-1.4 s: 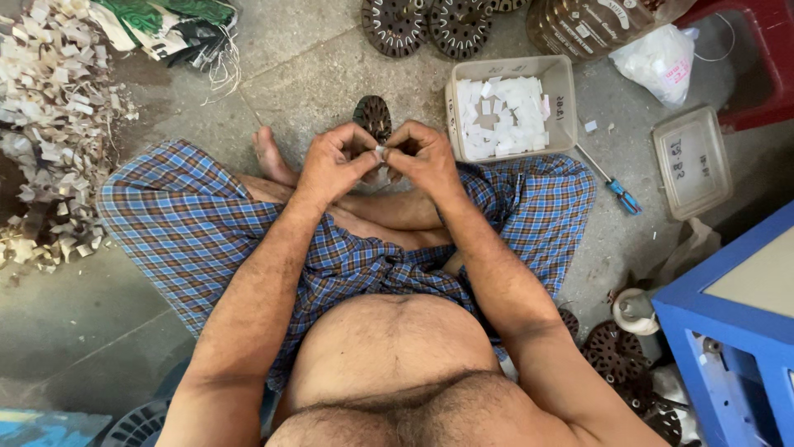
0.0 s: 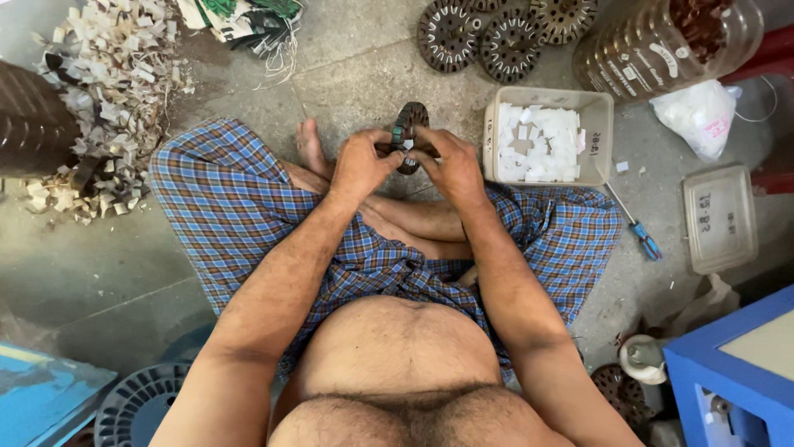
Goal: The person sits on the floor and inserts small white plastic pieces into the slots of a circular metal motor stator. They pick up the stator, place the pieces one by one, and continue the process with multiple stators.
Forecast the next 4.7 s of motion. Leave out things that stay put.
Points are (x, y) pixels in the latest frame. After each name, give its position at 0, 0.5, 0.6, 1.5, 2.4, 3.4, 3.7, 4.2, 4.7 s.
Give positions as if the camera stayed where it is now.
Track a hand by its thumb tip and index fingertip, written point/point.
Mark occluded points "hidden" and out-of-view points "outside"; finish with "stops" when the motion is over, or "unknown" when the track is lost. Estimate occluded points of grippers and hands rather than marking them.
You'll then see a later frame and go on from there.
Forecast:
round slotted metal stator: (411, 134) (411, 138) (412, 139) (416, 139) (419, 142) (434, 138) (430, 133) (428, 134) (425, 126)
left hand: (401, 155)/(392, 138) (402, 158)/(395, 146) (401, 159)/(395, 147) (406, 154)/(398, 141) (411, 153)/(397, 156) (425, 170)/(428, 140) (427, 166)/(431, 138) (431, 169)/(431, 138) (430, 159)/(427, 135)
right hand: (411, 153)/(415, 131) (412, 149)/(412, 141) (412, 150)/(411, 141) (461, 146)/(457, 132) (506, 142)/(512, 136) (444, 153)/(445, 146) (448, 153)/(448, 147) (448, 157)/(449, 150) (447, 154)/(449, 142)

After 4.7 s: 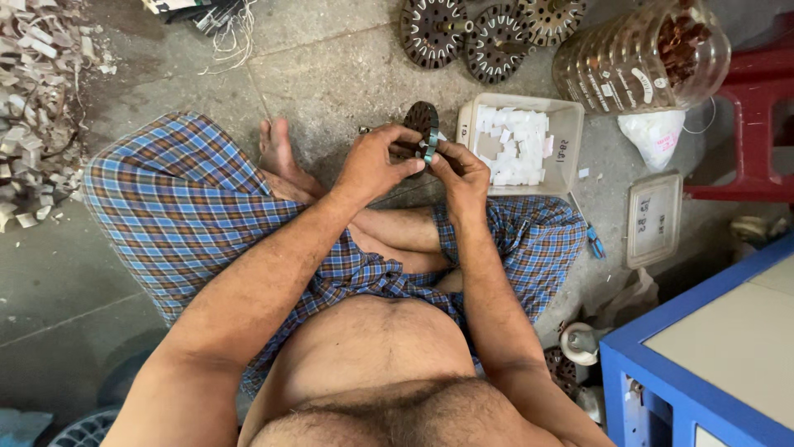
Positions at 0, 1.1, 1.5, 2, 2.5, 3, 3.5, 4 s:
small white plastic piece: (440, 138) (414, 154) (405, 172) (404, 151) (403, 147) (402, 143) hidden hidden
left hand: (420, 166)/(418, 140) (400, 154)/(394, 140) (404, 170)/(399, 164) (392, 153)/(382, 140) (389, 154)/(378, 130) (387, 150)/(376, 131) (388, 148)/(378, 130) (394, 146)/(384, 132)
right hand: (433, 158)/(435, 145) (422, 156)/(421, 149) (406, 171)/(409, 165) (406, 163)/(411, 149) (400, 154)/(403, 141) (404, 153)/(410, 137) (401, 146)/(403, 136) (406, 154)/(408, 141)

